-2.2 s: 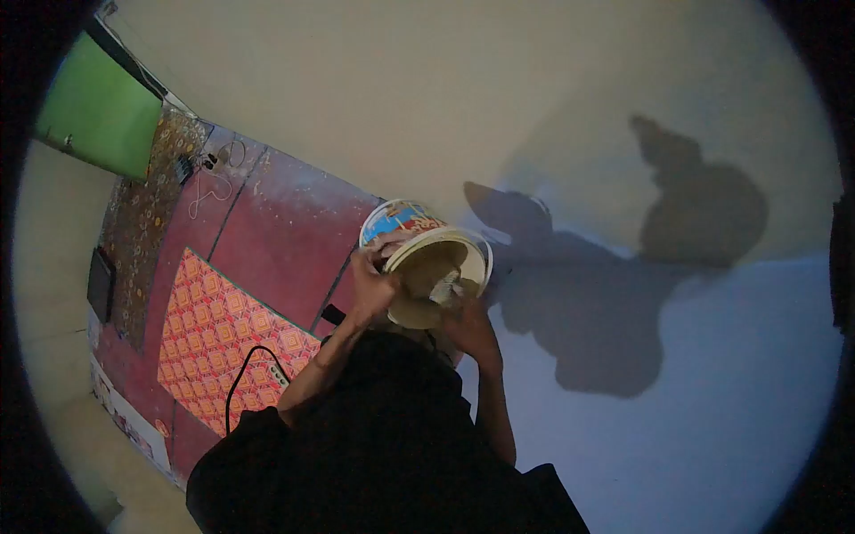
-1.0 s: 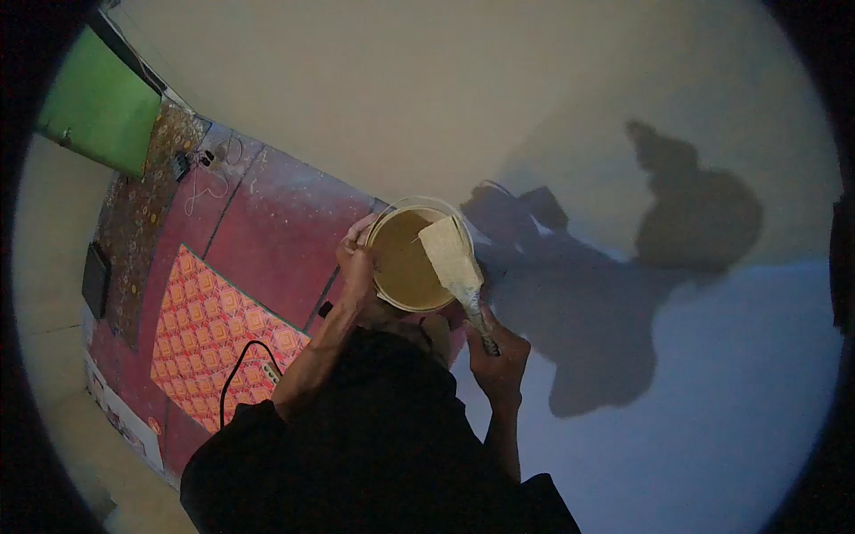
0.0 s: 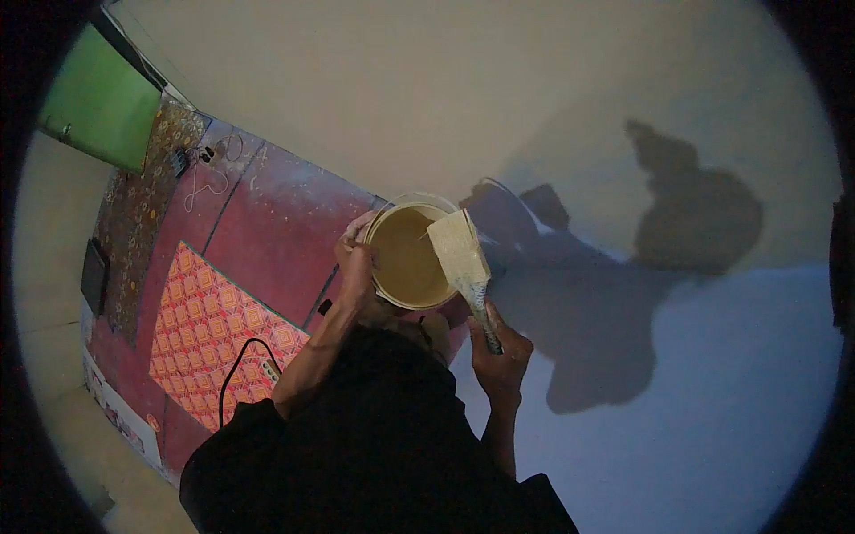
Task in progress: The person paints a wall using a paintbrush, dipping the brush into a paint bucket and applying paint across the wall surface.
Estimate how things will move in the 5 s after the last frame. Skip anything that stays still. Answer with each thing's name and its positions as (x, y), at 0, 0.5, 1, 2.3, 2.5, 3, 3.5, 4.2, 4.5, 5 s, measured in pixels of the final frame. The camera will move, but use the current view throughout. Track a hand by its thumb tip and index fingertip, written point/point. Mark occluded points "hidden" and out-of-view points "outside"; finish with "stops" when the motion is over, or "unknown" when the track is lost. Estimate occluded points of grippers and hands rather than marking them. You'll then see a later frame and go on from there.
paint bucket: (413, 255) (416, 256) (415, 258) (401, 263) (390, 280) (395, 297) (401, 296) (391, 299) (386, 303) (374, 310)
wide paintbrush: (465, 266) (449, 272) (448, 274) (513, 226) (520, 219) (513, 231) (506, 242) (495, 229) (502, 235) (494, 223)
left hand: (374, 246)/(374, 216) (375, 238)/(377, 214) (375, 249)/(378, 219) (360, 254)/(359, 226) (338, 251)/(346, 243) (360, 266)/(359, 268) (364, 266)/(366, 269) (360, 283)/(360, 268) (351, 294)/(352, 274) (333, 291)/(337, 282)
right hand: (472, 324)/(485, 304) (457, 324)/(466, 301) (462, 324)/(463, 313) (503, 254)/(505, 257) (509, 240)/(511, 245) unknown

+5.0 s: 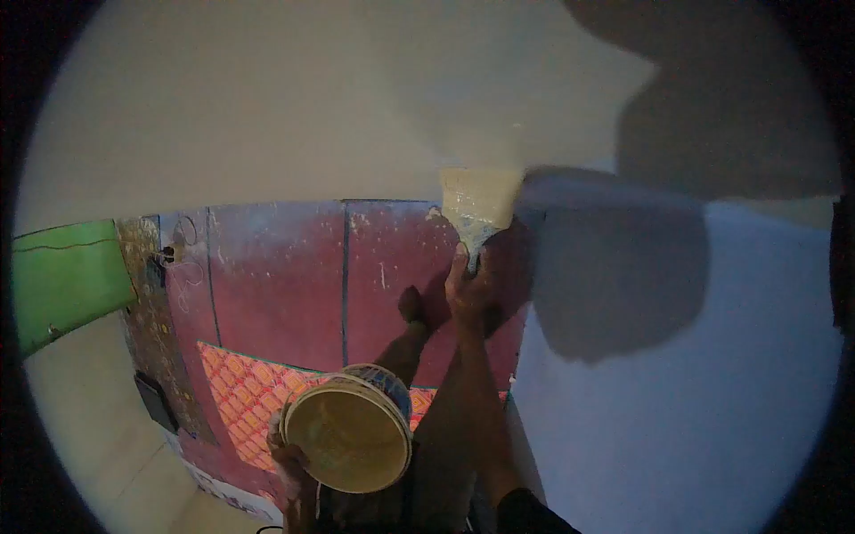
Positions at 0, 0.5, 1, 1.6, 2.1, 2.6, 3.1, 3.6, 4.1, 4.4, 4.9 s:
wide paintbrush: (477, 210) (458, 226) (460, 222) (478, 208) (549, 244) (467, 215) (451, 210) (491, 211) (470, 196) (443, 211) (441, 200)
left hand: (278, 447)/(288, 413) (276, 437)/(284, 401) (278, 446)/(283, 410) (288, 447)/(286, 410) (305, 439)/(291, 401) (290, 445)/(279, 405) (291, 439)/(279, 398) (289, 439)/(279, 401) (275, 427)/(278, 402) (266, 422)/(276, 404) (275, 420)/(281, 395)
right hand: (459, 248)/(470, 241) (447, 251)/(458, 243) (446, 258)/(458, 250) (453, 257)/(468, 251) (520, 307)/(519, 293) (461, 244)/(465, 244) (445, 243)/(453, 242) (459, 290)/(476, 278) (464, 246)/(465, 247) (437, 239)/(442, 242) (444, 232)/(448, 239)

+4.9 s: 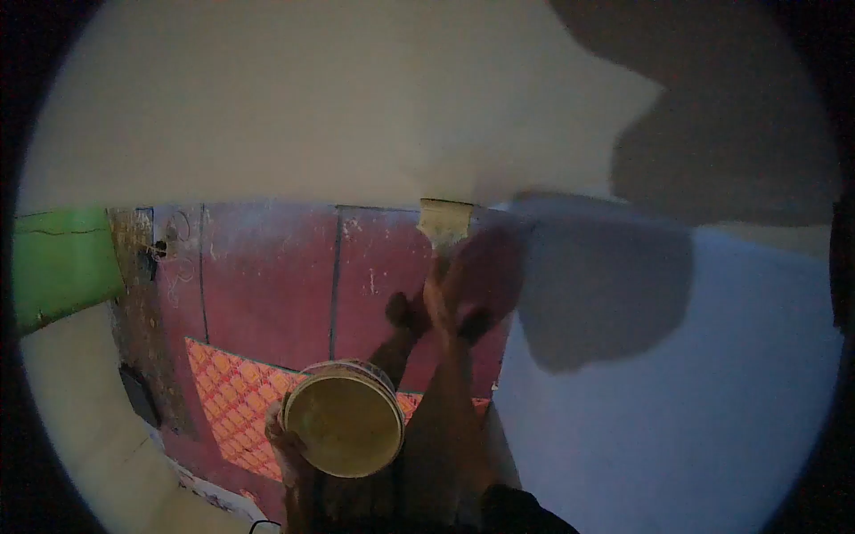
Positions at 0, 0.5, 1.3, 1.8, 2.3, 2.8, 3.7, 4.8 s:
paint bucket: (343, 421) (347, 426) (335, 432) (345, 380) (349, 378) (340, 419) (344, 443) (343, 432)
wide paintbrush: (444, 227) (590, 247) (459, 257) (500, 179) (678, 117) (500, 227) hidden (779, 186)
left hand: (283, 421)/(287, 398) (280, 435)/(289, 399) (264, 439)/(280, 403) (260, 389)/(280, 354) (265, 388)/(280, 351) (256, 419)/(275, 390) (235, 459)/(262, 393) (237, 444)/(261, 386)
right hand: (446, 257)/(448, 262) (547, 387)/(525, 356) (452, 283)/(458, 287) (492, 243)/(488, 250) (646, 247)/(603, 239) (497, 267)/(513, 262) unknown

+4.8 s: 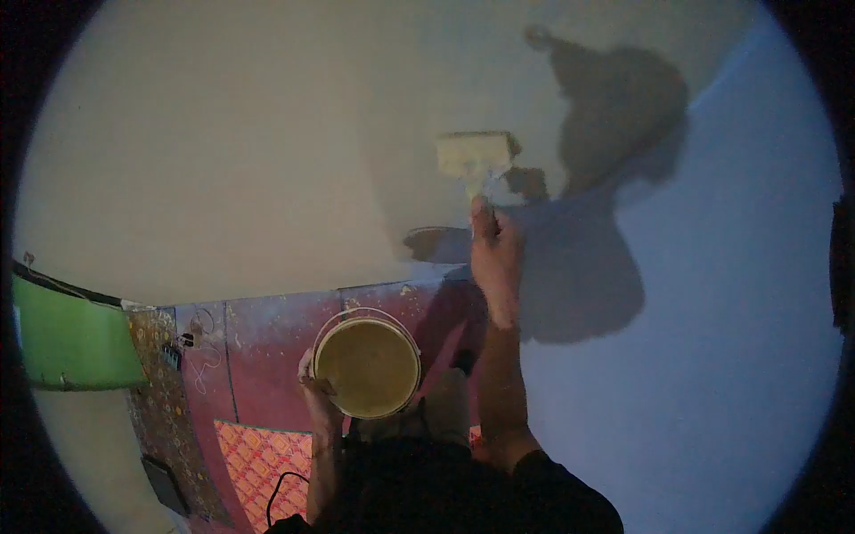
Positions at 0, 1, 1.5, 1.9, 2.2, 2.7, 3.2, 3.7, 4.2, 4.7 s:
wide paintbrush: (476, 160) (450, 255) (664, 89) (792, 166) (760, 145) (569, 71) (477, 237) (462, 292) (501, 183) hidden
right hand: (474, 202)/(481, 230) (456, 276)/(463, 282) (621, 172)/(605, 179) (755, 220)/(710, 220) (714, 203)/(682, 208) (556, 132)/(546, 141) (477, 271)/(482, 276) (467, 306)/(479, 296) (511, 216)/(520, 231) (785, 87)/(753, 73)

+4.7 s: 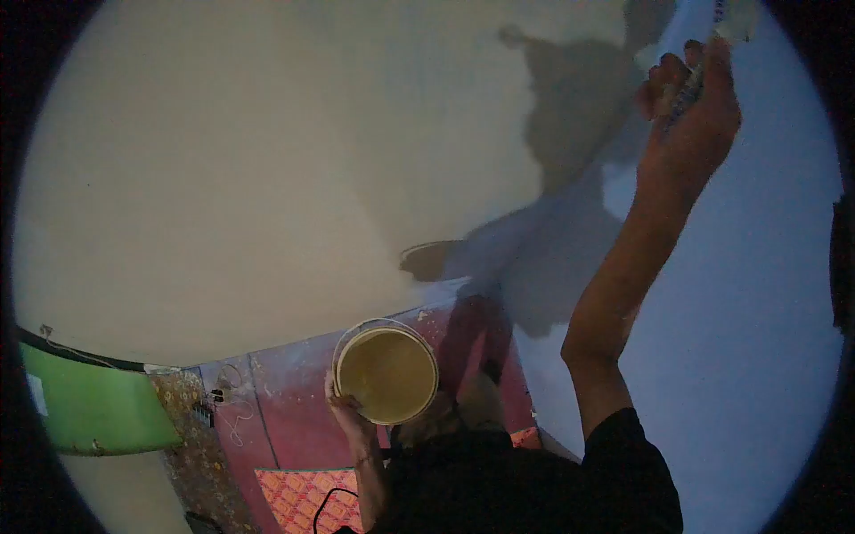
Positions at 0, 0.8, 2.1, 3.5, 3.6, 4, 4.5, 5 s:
paint bucket: (386, 375) (387, 374) (390, 374) (389, 367) (391, 364) (391, 362) (403, 368) (410, 367)
wide paintbrush: (721, 27) (473, 265) (536, 70) (545, 134) (519, 195) (575, 86) (519, 164) (579, 100)
left hand: (329, 389)/(336, 365) (327, 389)/(336, 363) (328, 383)/(343, 361) (331, 380)/(344, 353) (333, 378)/(346, 352) (334, 372)/(345, 354) (343, 382)/(356, 352) (348, 386)/(357, 352)
right hand: (651, 43)/(629, 44) (475, 282)/(484, 287) (563, 106)/(594, 108) (554, 177)/(552, 178) (530, 230)/(533, 233) (592, 123)/(598, 121) (528, 212)/(526, 227) (607, 122)/(619, 134)

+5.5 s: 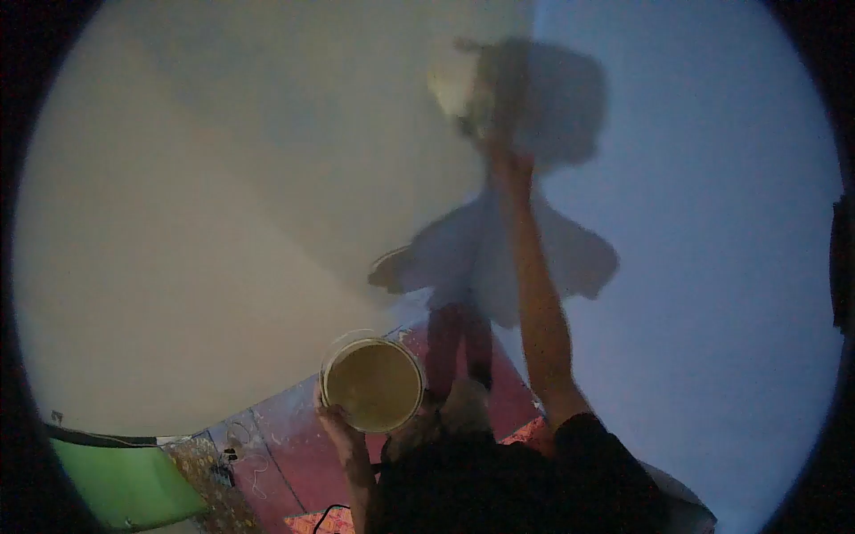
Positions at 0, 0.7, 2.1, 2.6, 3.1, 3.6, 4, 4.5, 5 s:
paint bucket: (374, 383) (377, 374) (394, 360) (397, 364) (390, 358) (389, 359) (388, 358) (387, 355) (403, 350)
wide paintbrush: (465, 96) (499, 26) outside (479, 211) (468, 42) outside (466, 245) (483, 68) hidden
left hand: (316, 407)/(326, 375) (319, 395)/(327, 368) (338, 382)/(339, 359) (339, 395)/(342, 367) (334, 382)/(341, 359) (333, 385)/(337, 363) (335, 381)/(340, 358) (336, 378)/(336, 356) (349, 379)/(349, 354)
right hand: (484, 154)/(485, 162) (529, 66)/(524, 81) outside (503, 231)/(504, 238) (500, 61)/(508, 67) (496, 19)/(500, 35) (475, 256)/(481, 268) (506, 102)/(505, 120) unknown

